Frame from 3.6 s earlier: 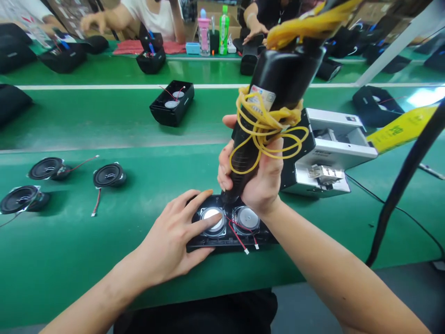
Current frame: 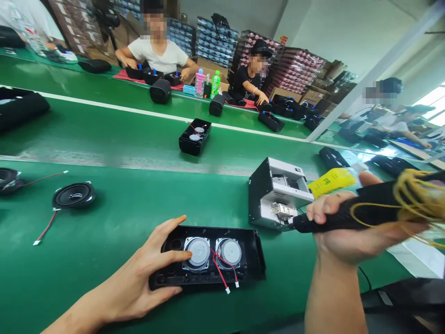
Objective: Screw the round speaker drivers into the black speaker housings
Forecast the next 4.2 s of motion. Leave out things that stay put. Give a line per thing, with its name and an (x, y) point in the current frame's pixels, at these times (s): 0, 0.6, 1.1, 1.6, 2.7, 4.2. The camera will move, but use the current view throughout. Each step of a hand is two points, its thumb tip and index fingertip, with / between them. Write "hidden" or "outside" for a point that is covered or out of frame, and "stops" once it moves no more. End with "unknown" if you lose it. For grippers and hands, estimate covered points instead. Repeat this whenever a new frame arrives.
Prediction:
black electric screwdriver with yellow cord: (375, 206) (226, 171) (211, 174) (204, 179) (352, 203) (350, 271)
left hand: (172, 274)/(189, 256) (182, 289)/(191, 258) (182, 289)/(191, 257) (183, 287)/(192, 257) (175, 284)/(192, 255) (225, 284)/(225, 268)
right hand: outside/(359, 172) (245, 180)/(205, 161) (217, 186)/(189, 169) (203, 200)/(186, 183) (426, 203)/(339, 175) (420, 303)/(369, 230)

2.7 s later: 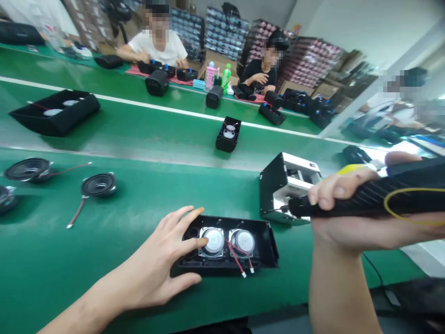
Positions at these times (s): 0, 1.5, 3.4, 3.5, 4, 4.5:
black electric screwdriver with yellow cord: (386, 195) (376, 262) (336, 250) (373, 260) (419, 189) (425, 192)
left hand: (195, 268)/(210, 243) (241, 271)/(240, 257) (240, 278)/(248, 250) (237, 281)/(247, 244) (214, 264)/(239, 240) (213, 265)/(240, 236)
right hand: outside/(372, 167) outside/(400, 223) (349, 259)/(311, 236) outside/(368, 226) outside/(375, 181) outside/(389, 175)

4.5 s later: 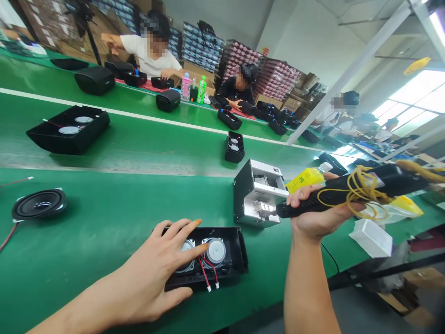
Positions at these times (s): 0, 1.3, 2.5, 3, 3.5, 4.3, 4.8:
black electric screwdriver with yellow cord: (344, 190) (373, 218) (336, 184) (309, 207) (270, 239) (243, 244) hidden
black speaker housing with two drivers: (199, 254) (199, 257) (198, 257) (203, 254) (208, 252) stops
left hand: (181, 282)/(209, 245) (246, 227)/(240, 230) (177, 269)/(197, 239) (184, 291)/(210, 248) (187, 287)/(209, 248) (190, 285)/(211, 247) (190, 284)/(211, 246)
right hand: (380, 203)/(323, 177) outside/(378, 188) (361, 191)/(312, 176) unknown

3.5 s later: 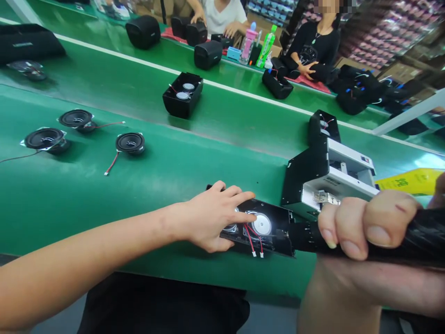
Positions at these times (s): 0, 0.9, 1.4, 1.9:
black electric screwdriver with yellow cord: (396, 237) (328, 228) hidden hidden
right hand: outside/(440, 170) (390, 252)/(336, 189) unknown

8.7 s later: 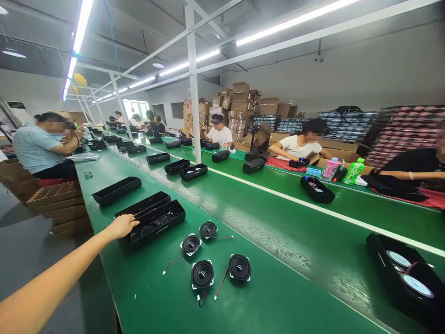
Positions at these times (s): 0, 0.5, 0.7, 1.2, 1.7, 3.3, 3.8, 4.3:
empty black speaker housing: (156, 225) (170, 216) (176, 213) stops

